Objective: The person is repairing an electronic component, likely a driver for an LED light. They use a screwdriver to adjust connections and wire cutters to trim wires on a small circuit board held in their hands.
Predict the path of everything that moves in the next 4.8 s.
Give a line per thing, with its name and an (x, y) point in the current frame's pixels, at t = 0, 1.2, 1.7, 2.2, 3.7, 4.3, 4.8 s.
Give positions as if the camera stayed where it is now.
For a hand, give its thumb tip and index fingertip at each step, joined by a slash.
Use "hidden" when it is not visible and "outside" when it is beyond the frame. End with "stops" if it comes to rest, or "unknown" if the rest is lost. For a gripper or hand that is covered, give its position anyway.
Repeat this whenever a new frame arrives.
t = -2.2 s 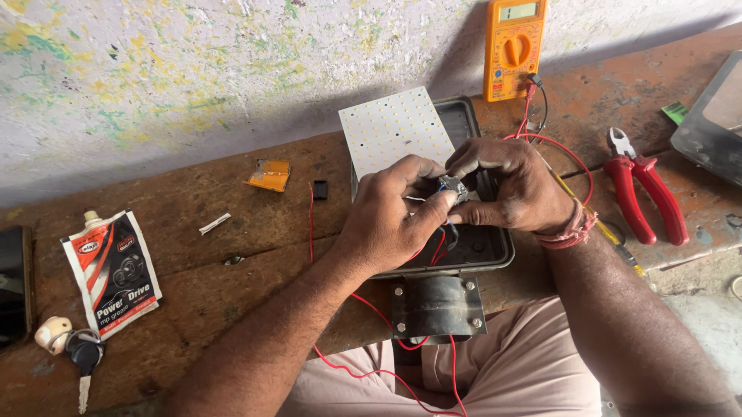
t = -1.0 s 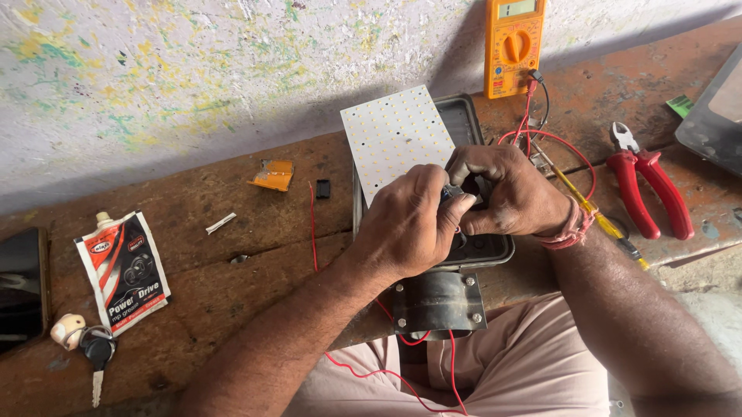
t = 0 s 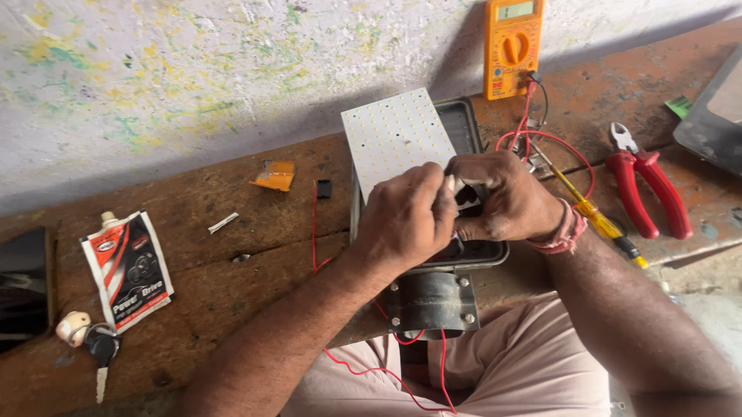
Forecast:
small black LED driver with wires: (457, 193) (420, 184) (425, 193) (419, 190) (428, 199) (433, 202) (435, 211)
red-handled wire cutters: (642, 175) (642, 175) (628, 170) (656, 160) (496, 241) (609, 159) (632, 167)
left hand: (450, 185)/(435, 189) (429, 196)/(438, 185) (424, 198)/(444, 186) (426, 208)/(432, 190) (443, 231)/(456, 209) (441, 217)/(444, 195) (437, 218)/(437, 203)
right hand: (448, 228)/(450, 198) (472, 158)/(469, 149) (606, 209)/(649, 195) (673, 208)/(650, 174) (515, 264)/(497, 242) (605, 190)/(627, 187) (628, 200)/(648, 184)

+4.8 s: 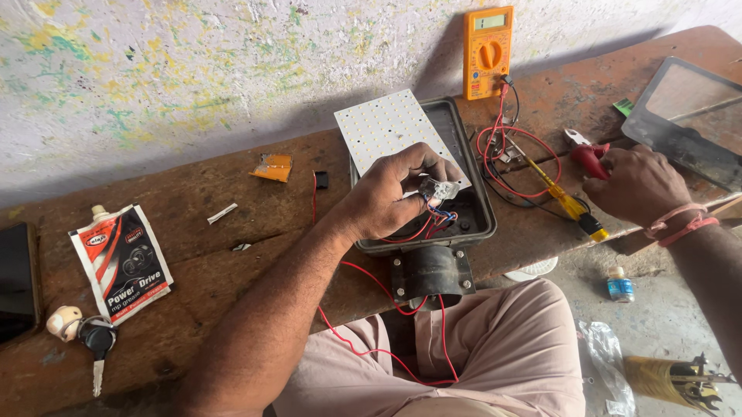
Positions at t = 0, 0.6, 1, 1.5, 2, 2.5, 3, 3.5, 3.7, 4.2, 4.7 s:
left hand: (437, 195)/(439, 181) (432, 204)/(443, 180) (440, 210)/(447, 186) (433, 204)/(446, 181) (440, 192)/(442, 164) (443, 181)/(440, 169) (449, 182)/(441, 184) (439, 179)/(446, 190) (439, 177)/(441, 185) (447, 193)/(442, 178) (434, 185)/(448, 174)
right hand: (587, 186)/(601, 172) (453, 219)/(464, 187) (445, 224)/(455, 189) (450, 227)/(452, 182) (476, 196)/(477, 180) (467, 193)/(470, 175) (469, 187)/(470, 183) (467, 189)/(468, 188) (464, 187)/(460, 181) (458, 191)/(460, 182) (580, 193)/(611, 181)

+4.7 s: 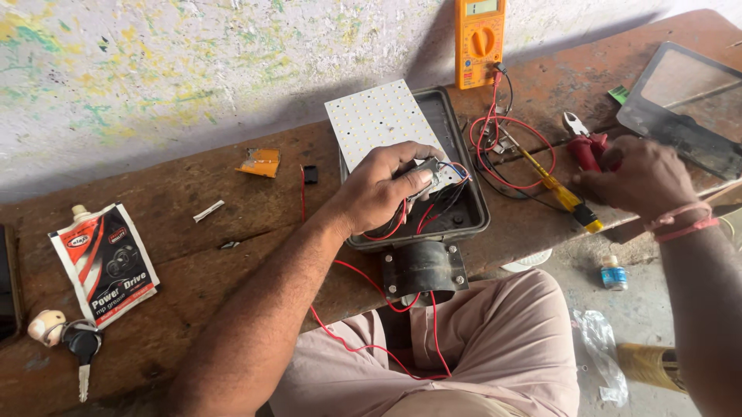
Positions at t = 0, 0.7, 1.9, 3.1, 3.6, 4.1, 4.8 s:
small black LED driver with wires: (421, 177) (426, 173) (428, 182) (429, 181) (428, 182) (430, 183) (440, 180)
red-handled wire cutters: (589, 151) (495, 215) (498, 210) (499, 213) (497, 212) (499, 213) (524, 212)
left hand: (429, 177)/(443, 165) (429, 187)/(431, 160) (437, 196)/(447, 174) (439, 199)/(454, 175) (439, 199)/(457, 179) (440, 198)/(455, 177) (433, 181)/(455, 174)
right hand: (578, 183)/(609, 169) (524, 247)/(499, 213) (531, 251)/(481, 212) (522, 260)/(487, 214) (498, 253)/(490, 218) (490, 248)/(504, 226) (541, 250)/(527, 249)

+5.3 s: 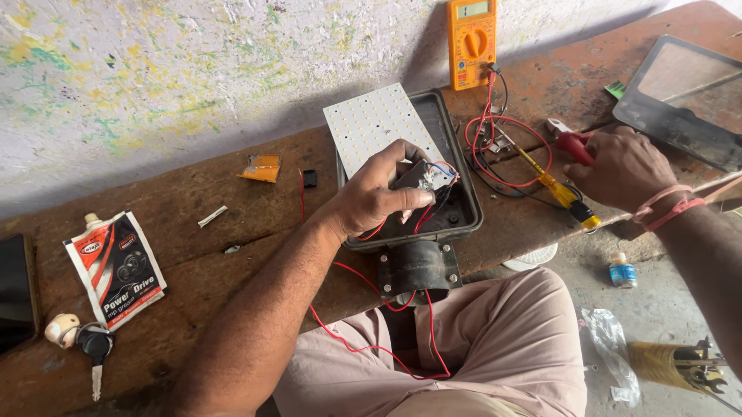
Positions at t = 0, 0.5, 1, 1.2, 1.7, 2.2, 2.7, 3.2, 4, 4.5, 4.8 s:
left hand: (428, 199)/(431, 172) (423, 187)/(424, 177) (426, 175)/(432, 176) (423, 175)/(434, 174) (423, 172)/(427, 176) (430, 170)/(425, 176) (427, 170)/(426, 180) (429, 166)/(426, 179) (431, 182)/(422, 165) (429, 176)/(418, 177) (417, 180)/(425, 168)
right hand: (565, 171)/(592, 164) (444, 187)/(439, 156) (447, 166)/(461, 150) (451, 168)/(462, 154) (438, 184)/(443, 167) (436, 191)/(450, 181) (440, 199)/(455, 186) (436, 198)/(449, 182) (440, 186)/(448, 177) (436, 196)/(447, 187) (468, 164)/(467, 161)

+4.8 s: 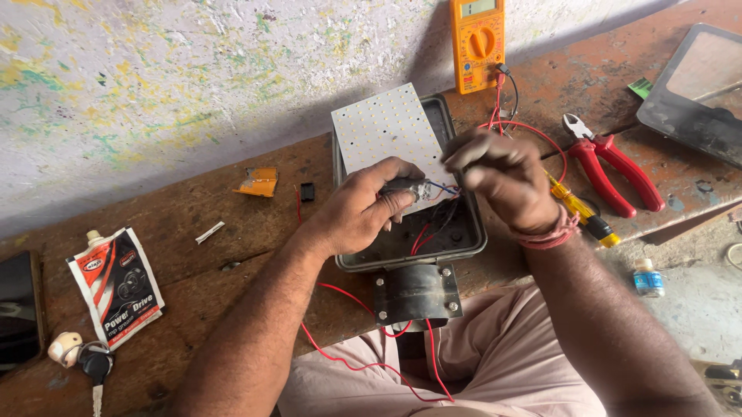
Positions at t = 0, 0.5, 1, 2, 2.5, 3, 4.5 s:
red-handled wire cutters: (603, 160) (603, 160) (603, 160) (603, 160) (603, 160) (600, 146) (491, 188)
left hand: (412, 197)/(422, 184) (417, 200)/(425, 177) (421, 209)/(422, 177) (422, 198)/(422, 191) (424, 199)/(420, 186) (399, 195)/(420, 180) (415, 213)/(417, 196)
right hand: (465, 184)/(463, 179) (471, 180)/(469, 155) (444, 204)/(449, 186) (448, 188)/(450, 175) (455, 172)/(454, 168) (566, 145)/(591, 139) (511, 221)/(496, 181)

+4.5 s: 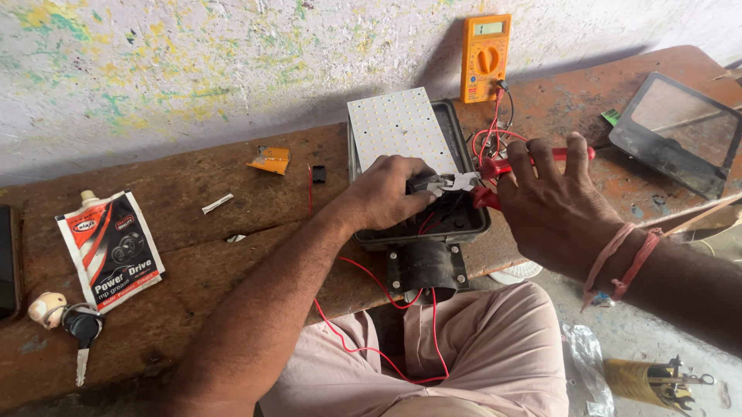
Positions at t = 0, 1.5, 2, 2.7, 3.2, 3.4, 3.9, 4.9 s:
small black LED driver with wires: (422, 183) (427, 184) (428, 184) (428, 200) (437, 192) (442, 196) (451, 198) (442, 203)
red-handled wire cutters: (501, 178) (584, 171) (602, 173) stops
left hand: (430, 197)/(429, 183) (442, 191)/(445, 176) (449, 189)/(446, 183) (435, 168)/(425, 175) (439, 210)/(440, 187) (429, 206)/(441, 182) (432, 208)/(439, 187) (435, 220)/(438, 194)
right hand: (516, 208)/(504, 173) (571, 192)/(585, 180) (501, 205)/(511, 172) (441, 217)/(453, 193) (455, 217)/(456, 193) (457, 228)/(459, 202) (452, 218)/(460, 204) (451, 219)/(455, 208)

